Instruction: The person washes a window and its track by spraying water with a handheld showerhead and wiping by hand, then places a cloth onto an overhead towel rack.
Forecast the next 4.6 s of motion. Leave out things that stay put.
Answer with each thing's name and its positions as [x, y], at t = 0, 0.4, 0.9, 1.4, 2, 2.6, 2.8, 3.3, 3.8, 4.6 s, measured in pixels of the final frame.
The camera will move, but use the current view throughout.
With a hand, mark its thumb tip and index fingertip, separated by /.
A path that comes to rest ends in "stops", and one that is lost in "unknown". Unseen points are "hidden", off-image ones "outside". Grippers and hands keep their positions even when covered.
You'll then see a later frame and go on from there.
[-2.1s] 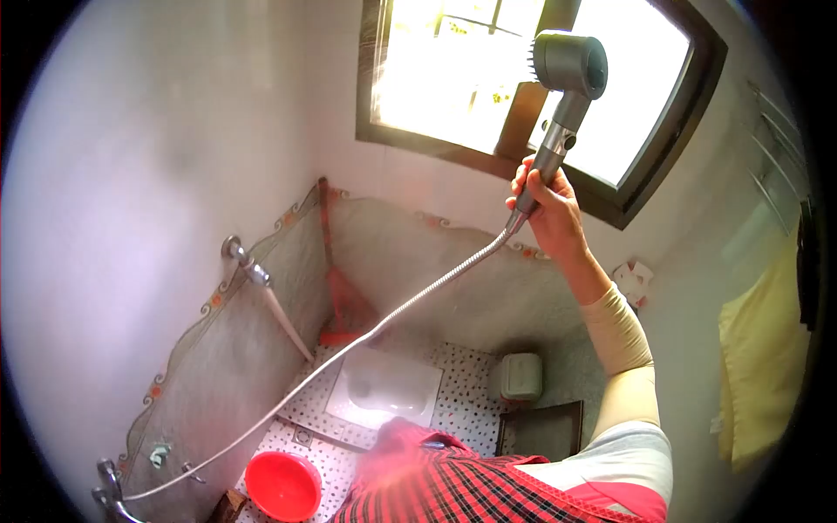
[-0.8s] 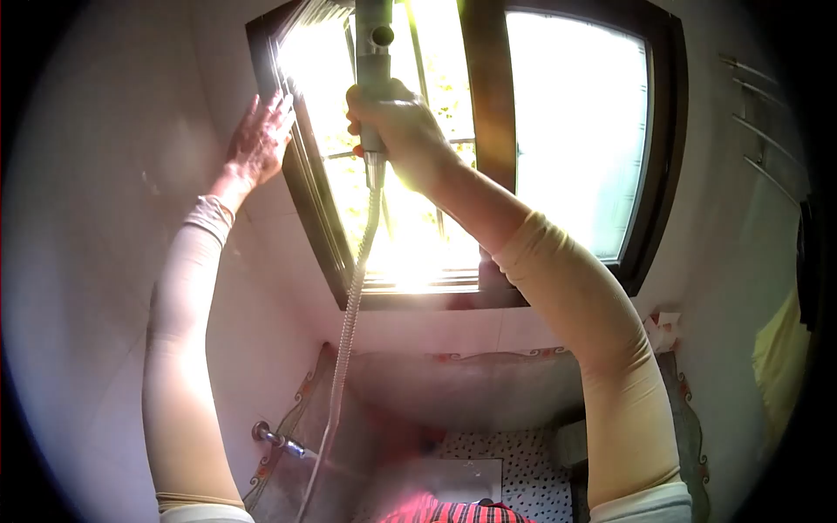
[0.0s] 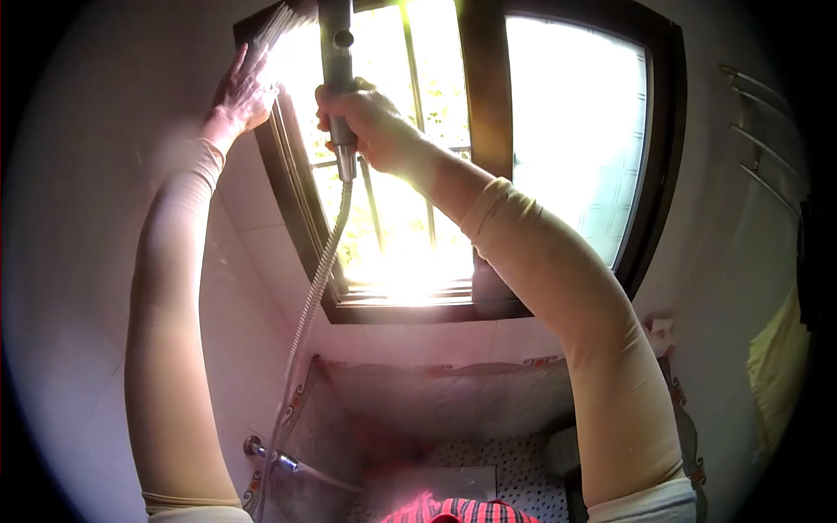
gray handheld showerhead: [336, 26] [412, 33] [369, 74] [352, 51] [412, 20] [411, 110] [430, 89] [449, 120] [475, 49] [457, 28]
left hand: [270, 95]/[267, 70] [294, 116]/[289, 89] [296, 119]/[292, 90] [290, 106]/[299, 78] [292, 114]/[298, 100] [315, 187]/[312, 175] [307, 154]/[304, 144] [370, 159]/[375, 139] [369, 106]/[375, 112] [363, 120]/[368, 109]
right hand: [307, 101]/[315, 107] [373, 91]/[378, 93] [379, 141]/[401, 121] [386, 113]/[406, 91] [429, 98]/[446, 76] [396, 189]/[400, 184] [395, 160]/[398, 155] [442, 199]/[445, 196] [439, 122]/[449, 117] [426, 94]/[438, 89]

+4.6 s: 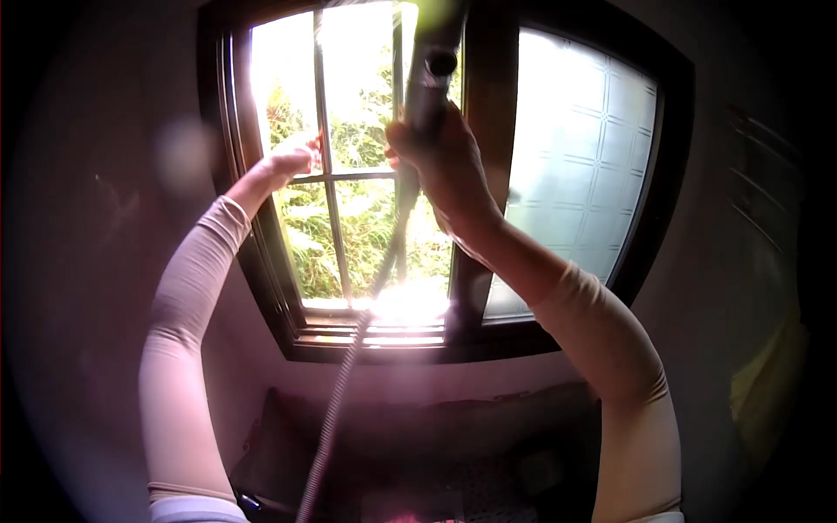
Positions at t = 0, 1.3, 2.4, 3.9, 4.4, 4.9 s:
gray handheld showerhead: [435, 44] [463, 144] [406, 62] [374, 162] [355, 98] [348, 226]
left hand: [317, 149]/[324, 134] [405, 128]/[406, 131] [313, 105]/[316, 108] [259, 152]/[262, 112] [235, 126]/[230, 113] [247, 243]/[259, 225]
right hand: [387, 133]/[404, 124] [443, 231]/[459, 227] [372, 147]/[386, 146] [378, 250]/[373, 237] [331, 175]/[332, 182] [352, 298]/[359, 297]

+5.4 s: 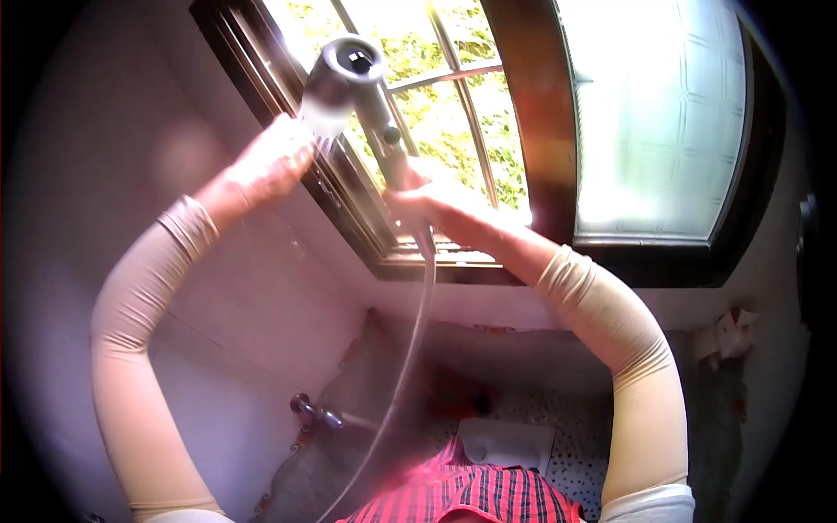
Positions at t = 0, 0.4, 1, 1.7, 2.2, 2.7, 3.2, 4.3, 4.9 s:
gray handheld showerhead: [375, 115] [315, 55] [458, 205] [487, 239] [538, 179] [510, 105] [490, 132] [418, 185] [396, 175]
left hand: [291, 167]/[304, 151] [241, 54]/[257, 26] [332, 212]/[330, 186] [434, 234]/[433, 230] [458, 173]/[463, 157] [454, 107]/[466, 97] [470, 127]/[478, 119] [421, 237]/[431, 230] [396, 219]/[406, 213]
right hand: [381, 194]/[392, 193] [296, 93]/[309, 101] [468, 275]/[478, 271] [480, 304]/[490, 297] [501, 258]/[514, 251] [503, 205]/[523, 201] [503, 220]/[518, 209] [450, 248]/[459, 224] [490, 175]/[499, 160]

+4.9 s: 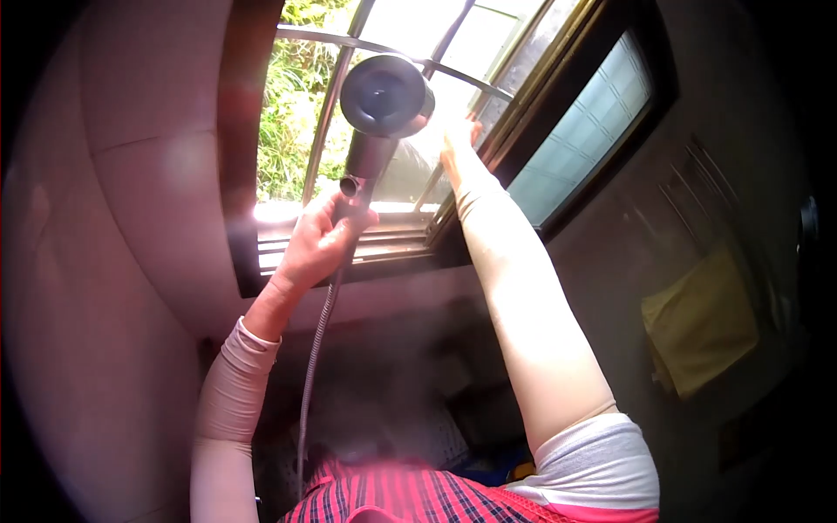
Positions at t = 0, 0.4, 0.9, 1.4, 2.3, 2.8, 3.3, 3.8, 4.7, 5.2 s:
gray handheld showerhead: [368, 154] [355, 171] [341, 168] [449, 48] [439, 28] [484, 33] [482, 117] [518, 220] [545, 250] [534, 219]
left hand: [365, 214]/[367, 206] [346, 231]/[350, 221] [344, 226]/[344, 222] [432, 124]/[423, 126] [427, 100]/[417, 106] [482, 104]/[461, 99] [497, 202]/[478, 196] [363, 314]/[379, 250] [480, 261]/[457, 235] [449, 269]/[434, 247]
right hand: [446, 175]/[447, 162] [380, 208]/[383, 200] [369, 218]/[375, 211] [496, 22]/[492, 24] [519, 11]/[517, 13] [511, 66]/[501, 66] [477, 247]/[442, 207] [523, 311]/[509, 298] [555, 304]/[541, 296] [560, 306]/[541, 301]

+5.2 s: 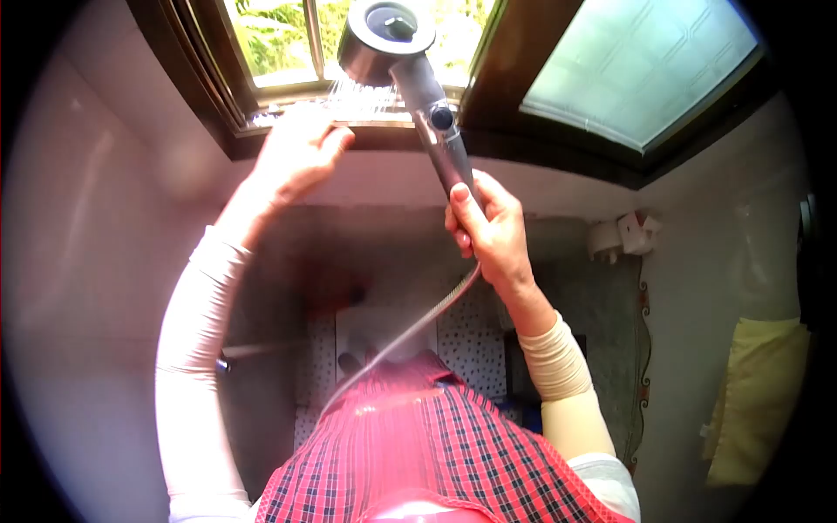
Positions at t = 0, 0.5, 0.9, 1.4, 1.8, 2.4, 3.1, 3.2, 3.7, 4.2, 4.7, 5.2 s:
gray handheld showerhead: [418, 86] [452, 66] [472, 82] [433, 88] [368, 88] [403, 76] [401, 75] [416, 70] [395, 64] [368, 49] [370, 88] [423, 141]
left hand: [343, 137]/[336, 118] [436, 141]/[439, 109] [407, 140]/[392, 112] [345, 137]/[349, 101] [302, 150]/[289, 94] [311, 102]/[292, 95] [328, 96]/[309, 86] [336, 97]/[320, 93] [314, 116]/[297, 108] [308, 117]/[290, 105] [273, 151]/[274, 125] [415, 179]/[440, 174]
right hand: [449, 196]/[446, 189] [501, 143]/[486, 140] [514, 149]/[492, 148] [486, 152]/[465, 154] [425, 160]/[416, 144] [436, 141]/[427, 146] [443, 138]/[437, 136] [449, 134]/[443, 136] [435, 135]/[418, 140] [420, 125]/[397, 125] [407, 188]/[405, 166] [410, 248]/[441, 220]

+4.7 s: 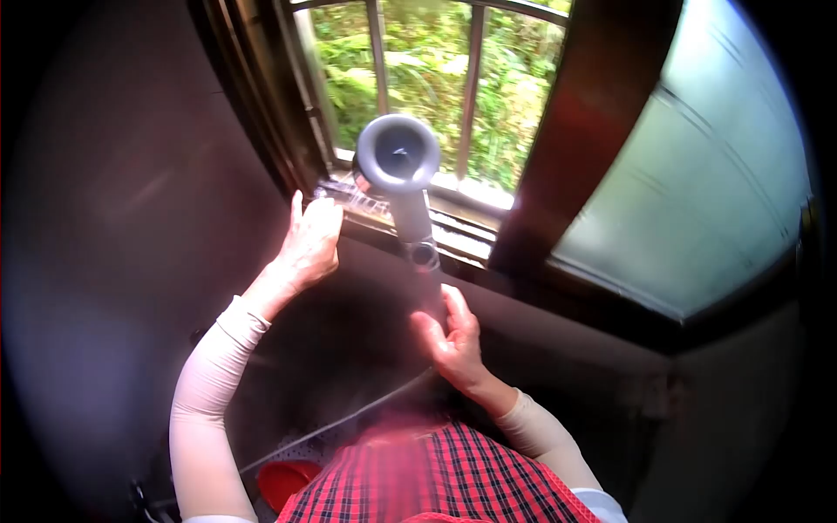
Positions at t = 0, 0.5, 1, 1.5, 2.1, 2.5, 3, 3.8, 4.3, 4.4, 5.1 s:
gray handheld showerhead: [411, 214] [435, 281] [481, 302] [485, 296] [468, 279] [478, 280] [493, 292] [464, 270] [444, 278] [430, 277] [517, 297]
frosted sliding window pane with brown frame: [687, 170] [687, 170] [687, 170] [687, 170] [687, 170] [687, 170] [687, 170] [732, 222] [692, 187] [670, 167] [612, 91]
left hand: [327, 235]/[335, 212] [398, 322]/[436, 317] [464, 377]/[475, 351] [469, 364]/[477, 340] [461, 339]/[470, 311] [465, 345]/[472, 322] [474, 357]/[472, 330] [453, 342]/[458, 318] [456, 342]/[456, 322] [448, 337]/[447, 320] [505, 346]/[511, 323]
right hand: [411, 316]/[421, 294] [398, 364]/[431, 352] [434, 371]/[471, 353] [540, 303]/[563, 262] [531, 310]/[557, 272] [653, 346]/[670, 315] [621, 258]/[612, 233] [726, 318]/[756, 318] [728, 256]/[751, 250] [718, 239]/[743, 230] [687, 199]/[709, 178]

